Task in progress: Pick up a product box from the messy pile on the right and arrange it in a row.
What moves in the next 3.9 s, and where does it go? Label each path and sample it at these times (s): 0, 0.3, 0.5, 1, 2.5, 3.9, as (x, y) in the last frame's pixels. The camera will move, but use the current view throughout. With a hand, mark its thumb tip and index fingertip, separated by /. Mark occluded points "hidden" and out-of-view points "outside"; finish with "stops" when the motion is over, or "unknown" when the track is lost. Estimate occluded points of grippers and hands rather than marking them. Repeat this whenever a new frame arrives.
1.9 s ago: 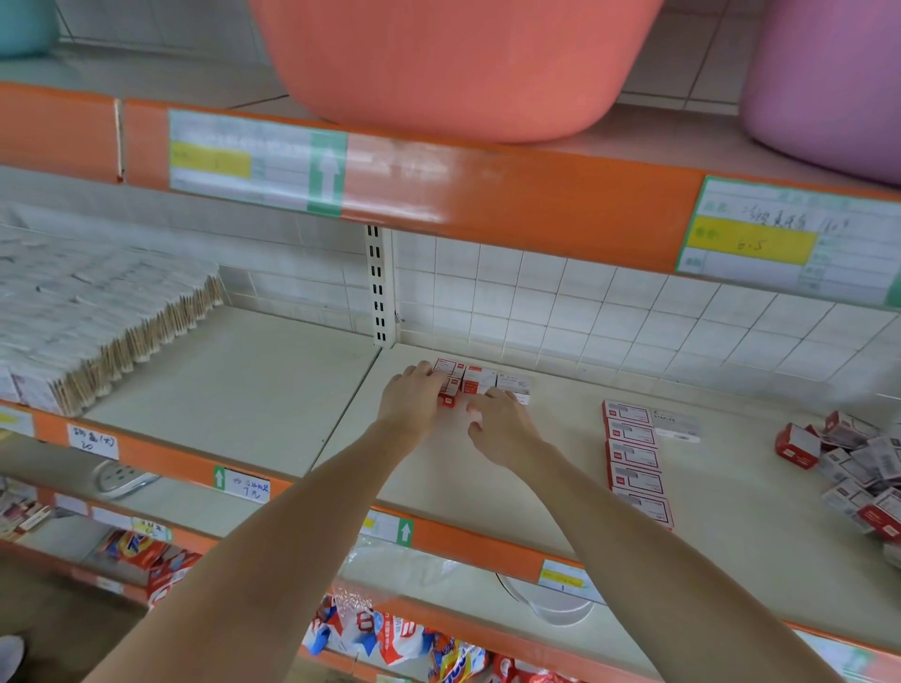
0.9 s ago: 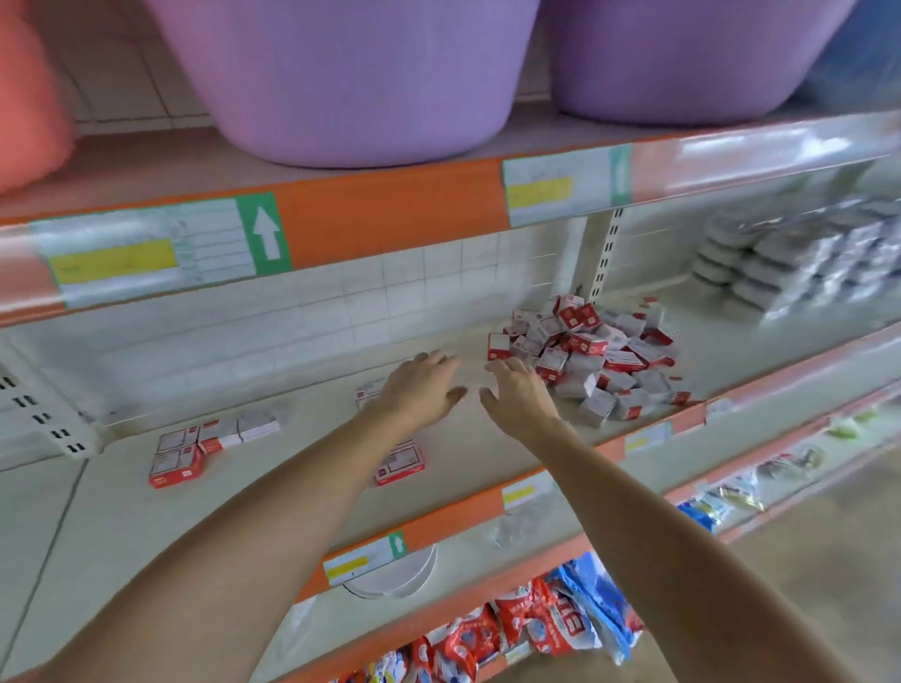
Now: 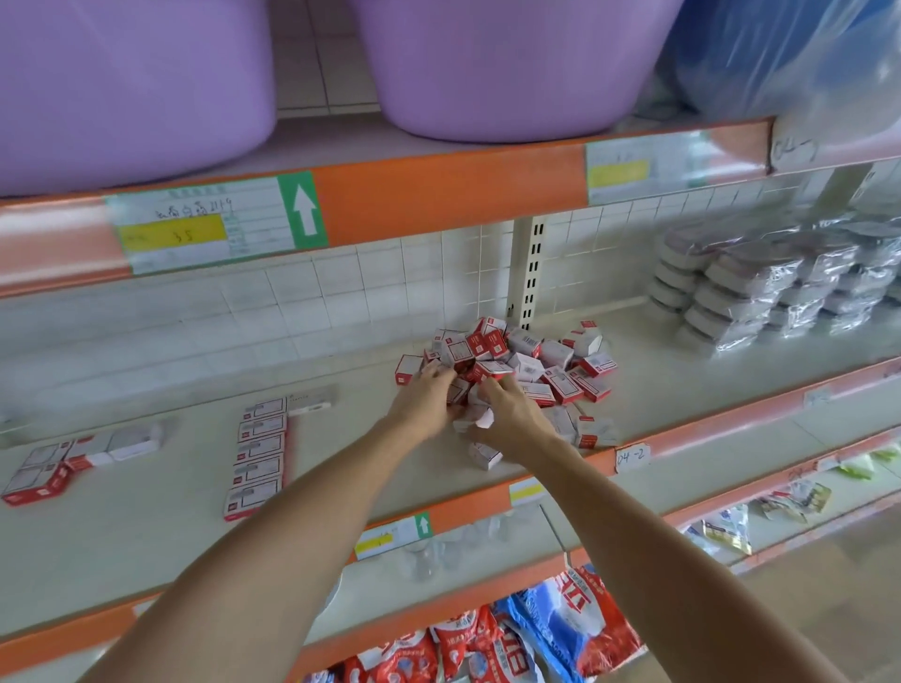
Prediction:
small red and white box: (458, 390) (447, 392) (436, 399) (388, 423) (356, 448) (83, 512)
small white box: (479, 408) (475, 417) (466, 417) (420, 429) (406, 441) (135, 492)
left hand: (462, 412)/(456, 380) (445, 410)/(447, 386) (448, 414)/(438, 391) (380, 433)/(379, 402) (359, 463)/(353, 433) (81, 526)/(74, 491)
right hand: (463, 432)/(484, 398) (476, 437)/(475, 405) (465, 428)/(474, 398) (426, 445)/(425, 408) (415, 461)/(411, 429) (154, 501)/(157, 465)

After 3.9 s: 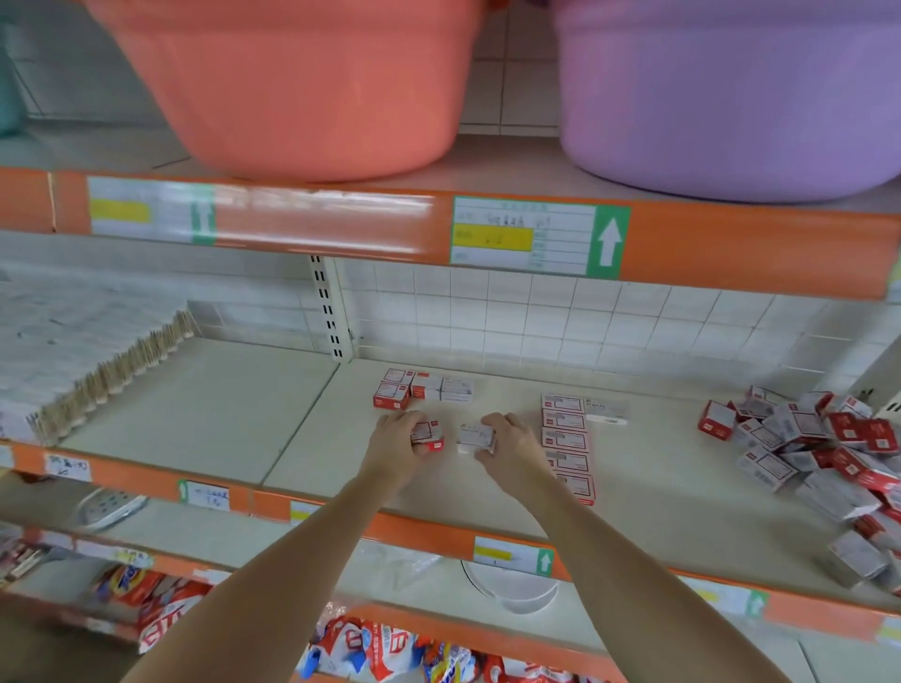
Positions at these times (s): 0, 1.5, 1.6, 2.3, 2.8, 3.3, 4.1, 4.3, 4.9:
small red and white box: (427, 434) (426, 418) (425, 418) (395, 432) (394, 431) (389, 416) (381, 410) stops
small white box: (476, 437) (452, 405) stops
left hand: (426, 445)/(423, 414) (415, 427)/(423, 408) (417, 426)/(427, 404) (371, 433)/(373, 413) (370, 449)/(391, 429) (375, 444)/(387, 402) (427, 430)/(427, 396) (470, 416)/(462, 386) (688, 448)/(668, 420)
right hand: (480, 450)/(483, 419) (459, 414)/(459, 397) (451, 415)/(452, 393) (411, 436)/(410, 426) (414, 435)/(406, 429) (416, 445)/(411, 420) (439, 435)/(441, 403) (490, 425)/(497, 392) (727, 467)/(742, 439)

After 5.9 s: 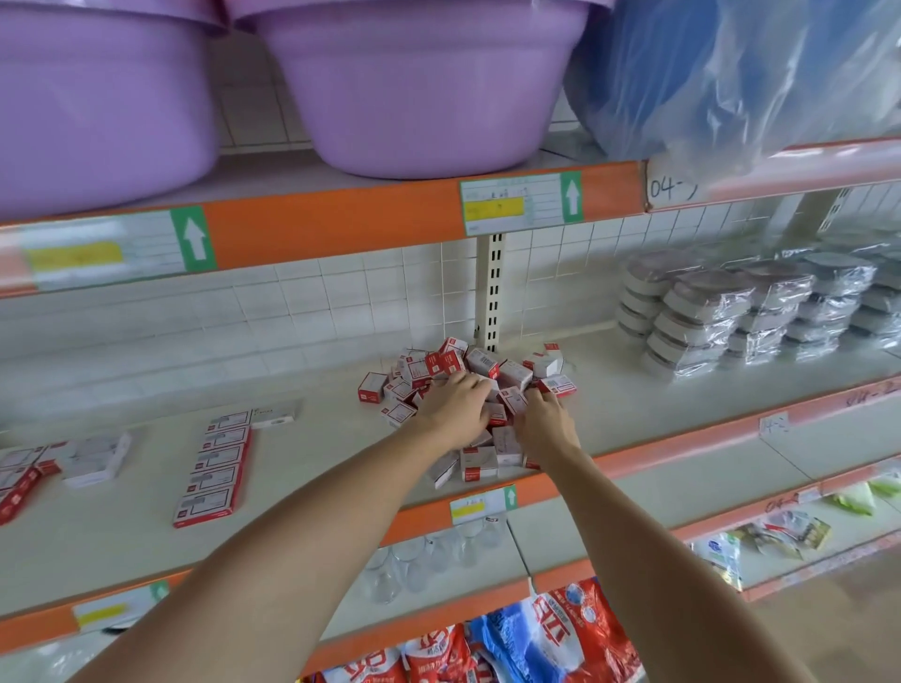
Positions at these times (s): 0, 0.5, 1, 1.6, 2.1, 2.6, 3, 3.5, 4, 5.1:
small white box: hidden hidden hidden (419, 371) (313, 426) (283, 467) (296, 484) stops
long red and white box: (515, 401) (512, 399) (513, 394) (453, 374) (343, 413) (295, 443) (300, 447) (277, 450) (264, 449) (176, 541)
left hand: (490, 406)/(489, 381) (469, 399)/(485, 373) (470, 402)/(491, 370) (406, 393)/(415, 360) (296, 443)/(301, 412) (256, 480)/(264, 455) (287, 482)/(280, 468) (205, 461)/(210, 444) (190, 464)/(192, 450) (172, 554)/(173, 526)
right hand: (525, 413)/(530, 400) (521, 414)/(526, 400) (509, 412)/(525, 399) (456, 399)/(465, 373) (359, 430)/(355, 405) (309, 459)/(307, 436) (312, 458)/(311, 442) (304, 447)/(294, 437) (280, 450)/(280, 433) (231, 454)/(228, 450)

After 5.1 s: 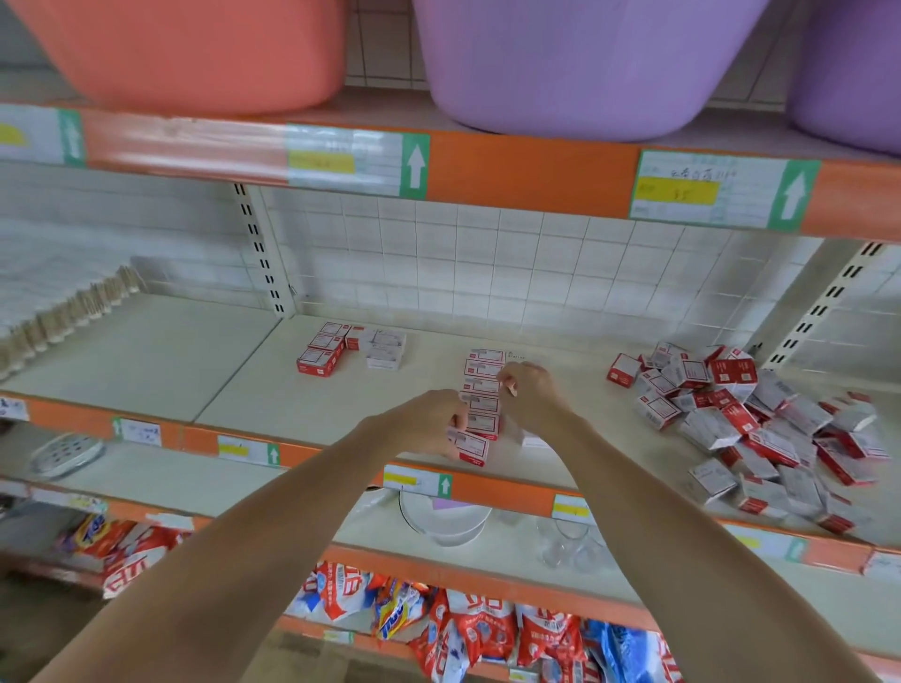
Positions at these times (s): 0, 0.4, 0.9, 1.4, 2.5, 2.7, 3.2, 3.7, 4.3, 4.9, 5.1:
small white box: (532, 439) (532, 439) (532, 439) (539, 430) (391, 389) (365, 388) (376, 393) (377, 387) (370, 372) (377, 372) (379, 372)
left hand: (457, 455)/(458, 431) (465, 454)/(463, 434) (480, 444)/(473, 427) (516, 427)/(516, 403) (388, 395)/(375, 384) (368, 397)/(345, 387) (347, 395)/(345, 383) (352, 385)/(351, 376) (344, 373)/(344, 366) (353, 387)/(377, 371) (370, 382)/(390, 371)
right hand: (507, 388)/(500, 382) (510, 392)/(503, 387) (514, 402)/(508, 394) (550, 449)/(547, 418) (427, 396)/(427, 375) (404, 400)/(405, 383) (362, 416)/(381, 384) (382, 394)/(386, 381) (383, 377)/(380, 368) (399, 380)/(404, 367) (414, 380)/(420, 365)

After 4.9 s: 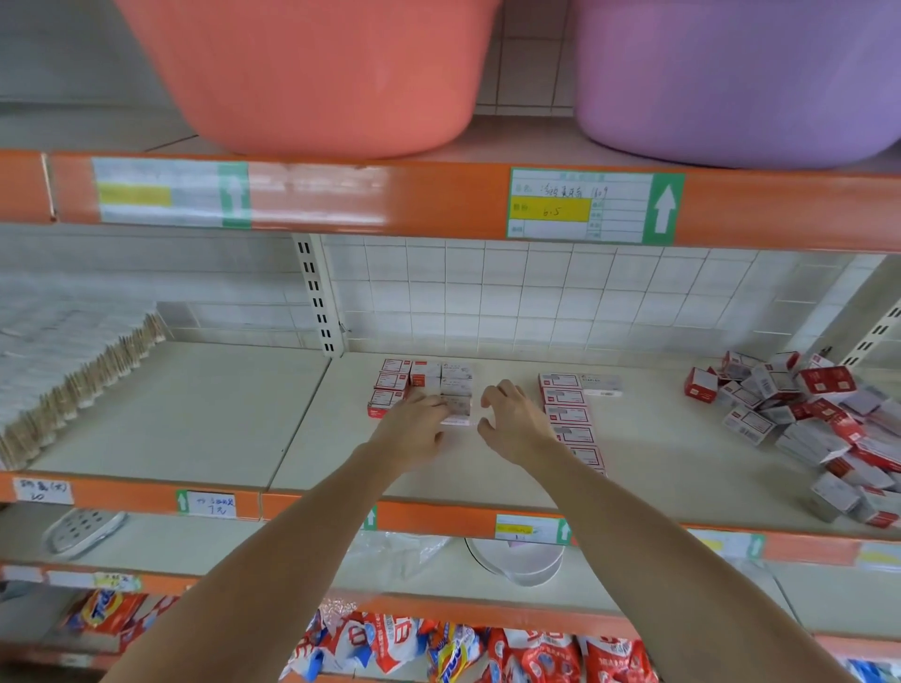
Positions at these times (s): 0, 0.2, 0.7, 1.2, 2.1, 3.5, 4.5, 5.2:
small red and white box: hidden hidden hidden hidden (788, 428) (670, 439) (677, 443) (647, 408)
small red and white box: hidden hidden hidden hidden (841, 422) (707, 441) (707, 443) (681, 418)
left hand: (438, 429)/(457, 410) (457, 424)/(473, 408) (595, 409)/(588, 378) (741, 421)/(723, 392) (770, 436)/(767, 396) (669, 460)/(658, 412) (684, 471)/(658, 430) (654, 424)/(637, 392)
right hand: (485, 417)/(485, 403) (501, 417)/(502, 399) (630, 415)/(632, 391) (807, 431)/(807, 405) (832, 425)/(835, 395) (691, 454)/(706, 429) (702, 464)/(699, 423) (679, 435)/(673, 402)

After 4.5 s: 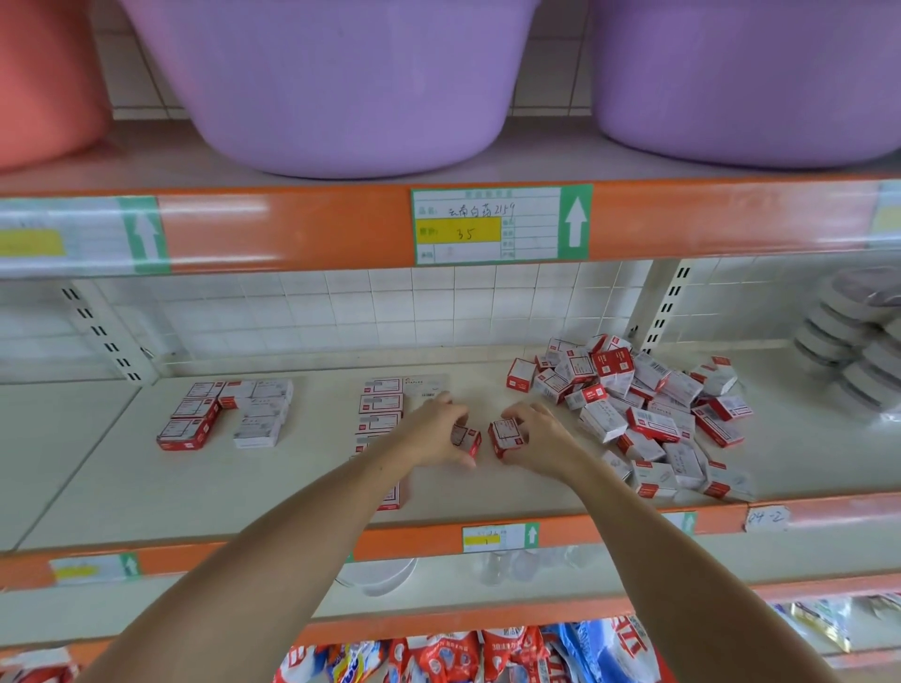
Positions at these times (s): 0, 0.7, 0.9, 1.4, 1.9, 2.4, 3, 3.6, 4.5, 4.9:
small red and white box: (466, 441) (437, 410) (393, 401) (263, 418) (168, 462) (171, 455) (165, 456) stops
small red and white box: (507, 435) (482, 414) (442, 404) (317, 413) (222, 431) (204, 447) (184, 470) (128, 491) (139, 490) (139, 490)
left hand: (477, 468)/(461, 428) (449, 424)/(440, 392) (405, 413)/(397, 382) (278, 428)/(263, 404) (179, 479)/(175, 456) (171, 474)/(176, 439) (150, 467)/(157, 437) (117, 470)/(110, 446) (181, 440)/(176, 419) (327, 424)/(324, 392)
right hand: (499, 458)/(504, 416) (479, 431)/(478, 398) (441, 416)/(434, 386) (321, 427)/(310, 393) (221, 447)/(221, 412) (205, 464)/(197, 430) (179, 488)/(181, 450) (122, 511)/(140, 475) (206, 450)/(217, 416) (344, 435)/(361, 398)

